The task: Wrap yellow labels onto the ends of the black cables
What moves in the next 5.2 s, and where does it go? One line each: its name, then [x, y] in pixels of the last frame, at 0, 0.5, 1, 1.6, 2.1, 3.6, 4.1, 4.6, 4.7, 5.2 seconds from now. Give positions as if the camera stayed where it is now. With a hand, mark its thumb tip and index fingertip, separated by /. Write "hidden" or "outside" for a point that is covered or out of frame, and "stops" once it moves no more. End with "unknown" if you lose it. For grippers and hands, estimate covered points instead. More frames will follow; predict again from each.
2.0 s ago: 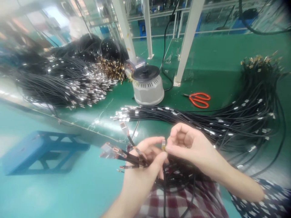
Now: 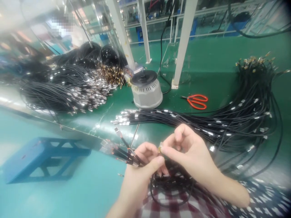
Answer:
bunch of black cables: [135, 160] [135, 159] [135, 155] [140, 150] [133, 149] hidden hidden hidden [123, 150] [137, 146]
yellow label: hidden hidden hidden hidden hidden hidden hidden [156, 96] [164, 117] [167, 142]
yellow label: hidden hidden hidden hidden hidden hidden hidden [153, 97] [160, 118] hidden
left hand: [163, 155]/[158, 156] [161, 152]/[161, 162] [158, 146]/[161, 157] [149, 134]/[157, 139] [150, 141]/[155, 142] unknown
right hand: [161, 147]/[180, 142] [157, 150]/[169, 140] [158, 140]/[155, 139] [161, 184]/[152, 178] [156, 159]/[158, 165] [122, 68]/[120, 71] [123, 48]/[119, 53] [157, 79]/[141, 103] [166, 95]/[151, 131] [158, 130]/[187, 172]

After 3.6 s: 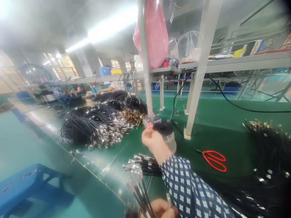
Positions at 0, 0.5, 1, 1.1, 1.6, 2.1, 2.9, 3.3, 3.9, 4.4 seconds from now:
bunch of black cables: hidden hidden hidden [143, 215] [160, 215] outside [156, 217] outside outside outside
yellow label: hidden hidden [180, 154] [189, 180] outside outside [185, 217] [187, 216] outside outside
yellow label: hidden hidden [176, 154] [185, 180] hidden hidden [207, 202] [203, 190] [202, 191] [200, 192]
right hand: [149, 120]/[146, 121] [156, 113]/[152, 114] [181, 140]/[164, 157] [189, 156]/[175, 194] [187, 199]/outside [190, 209]/outside [186, 217]/[191, 206] outside/[192, 203] outside/[193, 206] outside/[193, 208]

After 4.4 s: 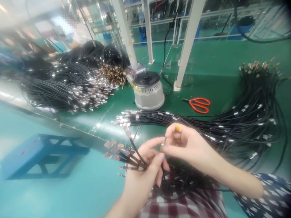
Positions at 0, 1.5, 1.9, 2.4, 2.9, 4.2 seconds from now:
bunch of black cables: [140, 163] [135, 155] [134, 156] [135, 156] [135, 158] [132, 154]
yellow label: [162, 148] [159, 148] [157, 149] [156, 147] [156, 149] hidden
yellow label: [177, 128] [181, 127] [180, 128] [178, 128] [177, 128] [173, 118]
left hand: [163, 152]/[164, 142] [159, 146]/[156, 149] [162, 151]/[156, 158] [159, 149]/[157, 157] [162, 153]/[159, 159] [155, 149]/[160, 150]
right hand: [165, 150]/[168, 140] [162, 147]/[170, 137] [161, 147]/[169, 135] [158, 146]/[171, 136] [157, 148]/[170, 137] [152, 141]/[165, 128]

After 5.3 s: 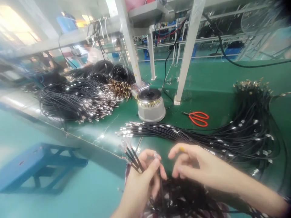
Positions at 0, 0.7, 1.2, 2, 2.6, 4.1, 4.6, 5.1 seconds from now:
bunch of black cables: [138, 166] [143, 169] [140, 170] [145, 176] [144, 177] [137, 169] [139, 167] [139, 167]
yellow label: [182, 150] [175, 153] [170, 156] [160, 164] [159, 166] [158, 159] [159, 160] [156, 162]
left hand: [160, 158]/[160, 160] [168, 164]/[164, 169] [163, 160]/[158, 150] [167, 168]/[163, 151] [168, 168]/[166, 152] [161, 161]/[160, 169] [164, 163]/[159, 167] [163, 167]/[161, 176]
right hand: [177, 172]/[171, 164] [176, 178]/[161, 158] [168, 155]/[177, 149] [161, 162]/[171, 155] [160, 160]/[171, 153] [160, 155]/[173, 150] [160, 156]/[178, 154] [155, 162]/[161, 150]

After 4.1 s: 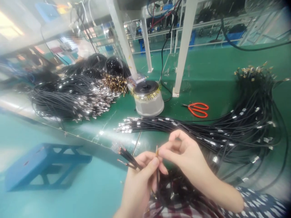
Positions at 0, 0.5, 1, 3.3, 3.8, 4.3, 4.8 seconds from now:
yellow label: hidden hidden hidden hidden hidden [156, 84] [156, 153]
left hand: [160, 156]/[159, 164] [163, 157]/[158, 162] [162, 162]/[160, 171] unknown
right hand: [158, 150]/[172, 143] [158, 151]/[178, 147] [154, 157]/[160, 145] [163, 82]/[163, 83] [160, 78]/[160, 77] [157, 90]/[159, 88] [157, 154]/[162, 159]

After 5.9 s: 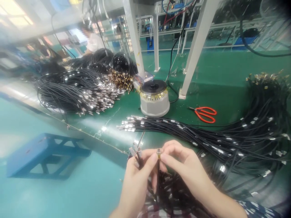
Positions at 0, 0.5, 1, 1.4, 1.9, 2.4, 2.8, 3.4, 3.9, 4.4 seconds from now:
bunch of black cables: [140, 162] [141, 164] [140, 165] [145, 167] [152, 172] [141, 170] [138, 169] [138, 171] [139, 168] [138, 166]
yellow label: hidden hidden hidden hidden hidden hidden [164, 154] [160, 159] [158, 157] [156, 154]
left hand: [159, 154]/[162, 155] [164, 160]/[160, 166] [165, 165]/[158, 170] [162, 176]/[164, 183] [178, 176]/[169, 185] [166, 170]/[165, 170] [163, 163]/[156, 152] [164, 167]/[158, 153] [158, 155]/[160, 154] [161, 158]/[154, 164]
right hand: [161, 156]/[166, 165] [161, 156]/[167, 170] [160, 161]/[163, 166] [162, 180]/[164, 178] [153, 160]/[156, 162] [161, 159]/[166, 163] [165, 156]/[174, 151] [160, 157]/[173, 153] [160, 157]/[173, 156] [166, 148]/[170, 149]

